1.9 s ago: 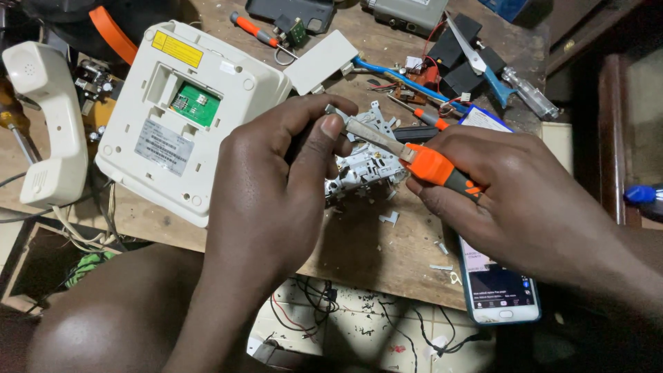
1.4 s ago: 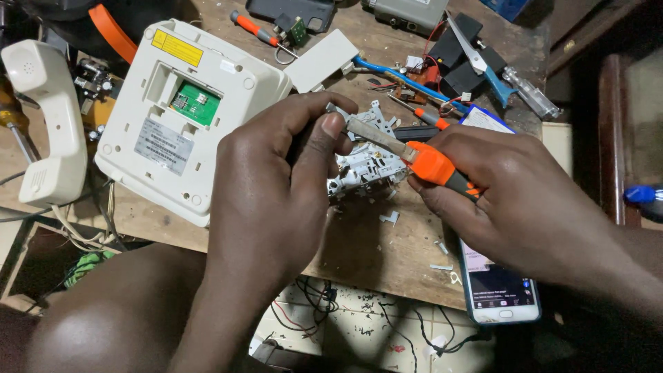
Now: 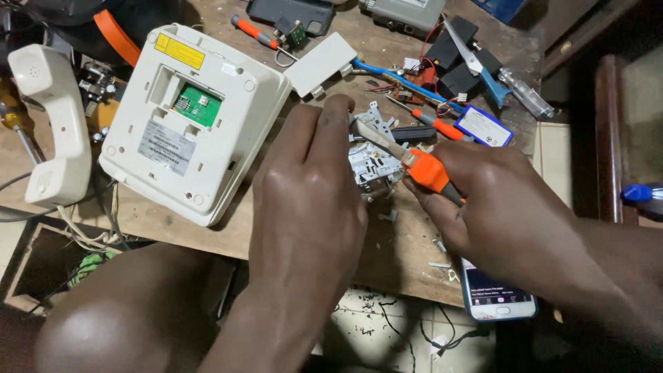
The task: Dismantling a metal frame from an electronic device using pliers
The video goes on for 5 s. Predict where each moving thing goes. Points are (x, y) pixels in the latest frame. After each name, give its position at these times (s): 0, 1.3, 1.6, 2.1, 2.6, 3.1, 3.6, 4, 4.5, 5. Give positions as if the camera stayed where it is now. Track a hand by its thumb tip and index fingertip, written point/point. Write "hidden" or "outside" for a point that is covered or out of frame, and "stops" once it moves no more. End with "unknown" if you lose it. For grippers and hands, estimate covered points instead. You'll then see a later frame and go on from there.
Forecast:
orange-handled pliers: (422, 167) (427, 154) (427, 153) (425, 157) (422, 165) (436, 158) (427, 164) (423, 170) (432, 165) (423, 167)
small flat metal bracket: hidden (341, 106) hidden hidden hidden (336, 105) (332, 121) (337, 120) (344, 119) (347, 120)
left hand: (327, 160)/(349, 97) (330, 109)/(353, 94) (337, 106)/(356, 97) (332, 108)/(340, 115) (324, 98)/(339, 132) (336, 113)/(349, 129) (337, 131)/(339, 137) (355, 147)/(353, 152) (331, 96)/(348, 122) (325, 102)/(328, 140)
right hand: (424, 191)/(425, 194) (407, 177)/(463, 188) (409, 177)/(450, 182) (407, 181)/(437, 182) (407, 183)/(430, 186) (407, 178)/(427, 180) (421, 185)/(438, 188) (428, 194)/(438, 198) (433, 185)/(447, 185) (403, 188)/(414, 180)

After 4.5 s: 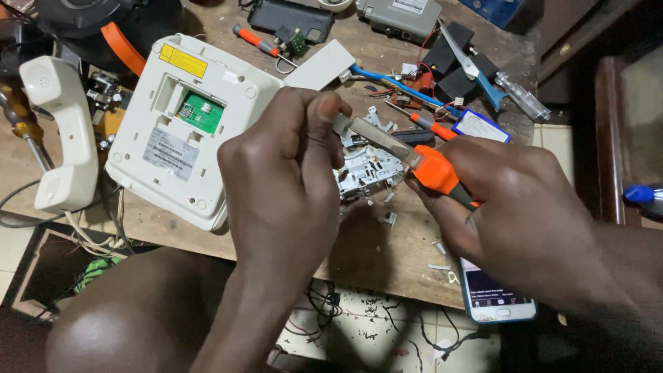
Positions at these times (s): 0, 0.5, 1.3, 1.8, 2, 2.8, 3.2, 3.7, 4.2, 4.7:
small flat metal bracket: (340, 123) (343, 125) (349, 126) (339, 132) (336, 129) (324, 119) (333, 119) (346, 125) (346, 121) hidden
left hand: (327, 101)/(344, 126) (321, 107)/(325, 144) (343, 102)/(334, 133) (322, 107)/(330, 137) (348, 102)/(328, 135) (297, 99)/(334, 110) (314, 101)/(338, 111) (332, 106)/(346, 126) (336, 115)/(360, 104) (325, 176)/(350, 95)
right hand: (430, 186)/(443, 186) (400, 190)/(411, 182) (433, 191)/(445, 188) (404, 188)/(429, 184) (420, 190)/(446, 195) (399, 197)/(406, 198) (397, 194)/(410, 190) (429, 179)/(428, 163) (437, 186)/(440, 184) (433, 193)/(437, 195)

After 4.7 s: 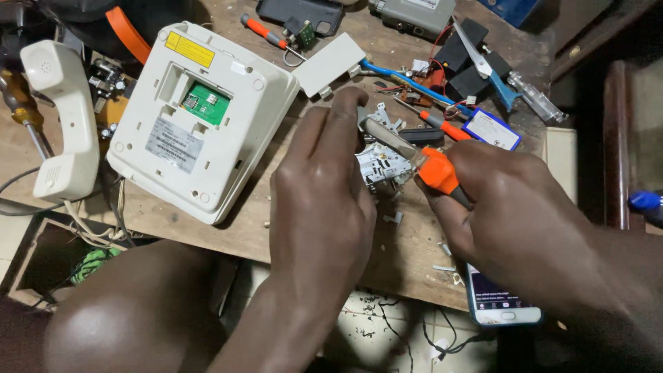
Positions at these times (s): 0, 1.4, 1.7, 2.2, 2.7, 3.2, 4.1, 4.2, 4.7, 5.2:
orange-handled pliers: (432, 168) (413, 164) (420, 161) (435, 154) (434, 154) (433, 153) (431, 162) stops
small flat metal bracket: hidden (341, 107) (343, 111) (347, 101) (344, 108) (347, 102) (380, 108) (377, 109) (364, 112) (349, 116)
left hand: (333, 171)/(363, 86) (324, 81)/(338, 119) (325, 90)/(340, 115) (346, 104)/(353, 113) (346, 109)/(361, 123) (340, 116)/(376, 103) (366, 126)/(374, 88) (367, 115)/(363, 97) (359, 90)/(343, 127) (334, 93)/(347, 126)
right hand: (442, 192)/(446, 194) (413, 181)/(429, 186) (419, 173)/(430, 174) (437, 171)/(442, 168) (440, 174)/(437, 162) (433, 171)/(444, 173) (435, 190)/(446, 190) (437, 193)/(446, 192) (433, 190)/(450, 190) (437, 176)/(443, 180)

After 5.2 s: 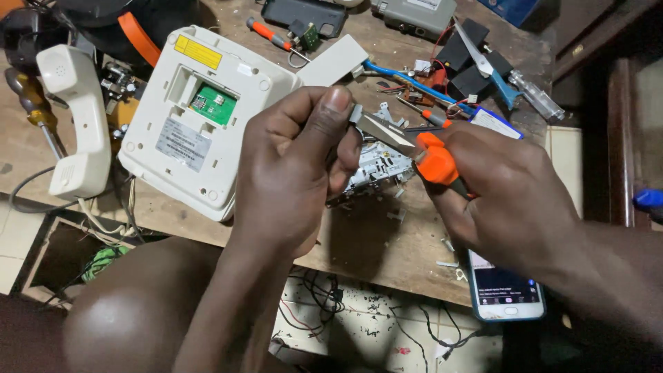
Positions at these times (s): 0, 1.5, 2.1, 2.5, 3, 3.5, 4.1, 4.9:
orange-handled pliers: (432, 160) (435, 163) (428, 163) (428, 161) (436, 173) (432, 161) (435, 164) (438, 164)
left hand: (341, 91)/(353, 123) (362, 137)/(371, 76) (353, 92)/(335, 125) (338, 92)/(342, 146) (377, 91)/(356, 121) (345, 95)/(351, 141) (357, 89)/(359, 132) (360, 92)/(370, 124)
right hand: (440, 172)/(447, 176) (439, 182)/(444, 194) (440, 190)/(439, 184) (433, 173)/(441, 177) (437, 194)/(459, 214) (432, 175)/(441, 174) (442, 180)/(461, 191) (441, 184)/(461, 189)

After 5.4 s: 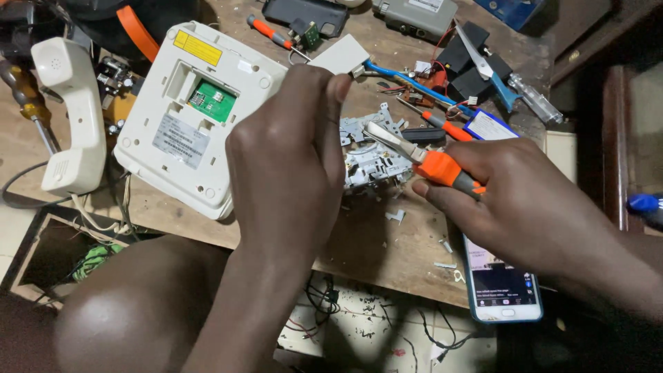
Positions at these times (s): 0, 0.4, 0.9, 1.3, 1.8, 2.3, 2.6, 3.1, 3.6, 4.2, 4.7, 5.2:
orange-handled pliers: (433, 165) (415, 178) (415, 173) (409, 179) (427, 162) (429, 157) (428, 155) (428, 156) (423, 155) (427, 163) (429, 157) (427, 153)
small flat metal bracket: (346, 104) (334, 97) (357, 112) (357, 108) (357, 104) (364, 106) (368, 105) (370, 105) (370, 102) (375, 100) (363, 107) (361, 96)
left hand: (336, 81)/(324, 115) (319, 86)/(344, 99) (345, 97)/(363, 109) (354, 105)/(360, 118) (337, 107)/(356, 88) (353, 114)/(363, 90) (360, 118)/(373, 94) (362, 118)/(373, 95) (357, 116)/(376, 88) (359, 116)/(379, 84) (358, 122)/(370, 86) (358, 106)/(366, 75)
right hand: (414, 188)/(451, 202) (410, 193)/(383, 207) (412, 187)/(385, 197) (406, 194)/(380, 207) (411, 187)/(416, 197) (412, 180)/(421, 185) (413, 179)/(427, 184) (412, 177)/(437, 192) (410, 175)/(419, 184) (405, 190)/(388, 158) (406, 179)/(405, 151) (409, 177)/(407, 152)

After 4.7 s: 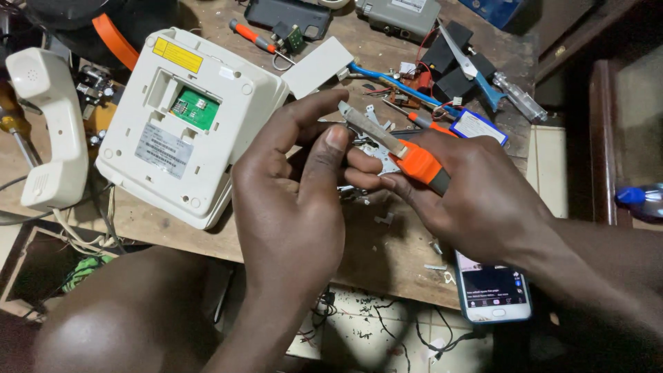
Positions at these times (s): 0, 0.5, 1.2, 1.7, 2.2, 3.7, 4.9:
orange-handled pliers: (413, 160) (411, 155) (411, 157) (414, 165) (399, 189) (405, 159) (413, 176)
small flat metal bracket: (346, 111) (343, 100) (350, 101) (355, 105) (348, 143) (336, 102) (343, 132)
left hand: (336, 128)/(347, 92) (334, 113)/(342, 81) (341, 115)/(347, 83) (346, 118)/(358, 86) (317, 123)/(429, 153) (329, 125)/(334, 91) (386, 131)/(387, 128)
right hand: (391, 183)/(390, 154) (394, 181)/(392, 155) (406, 185)/(384, 142) (404, 184)/(404, 187) (376, 199)/(387, 241) (395, 181)/(417, 175) (407, 193)/(412, 188)

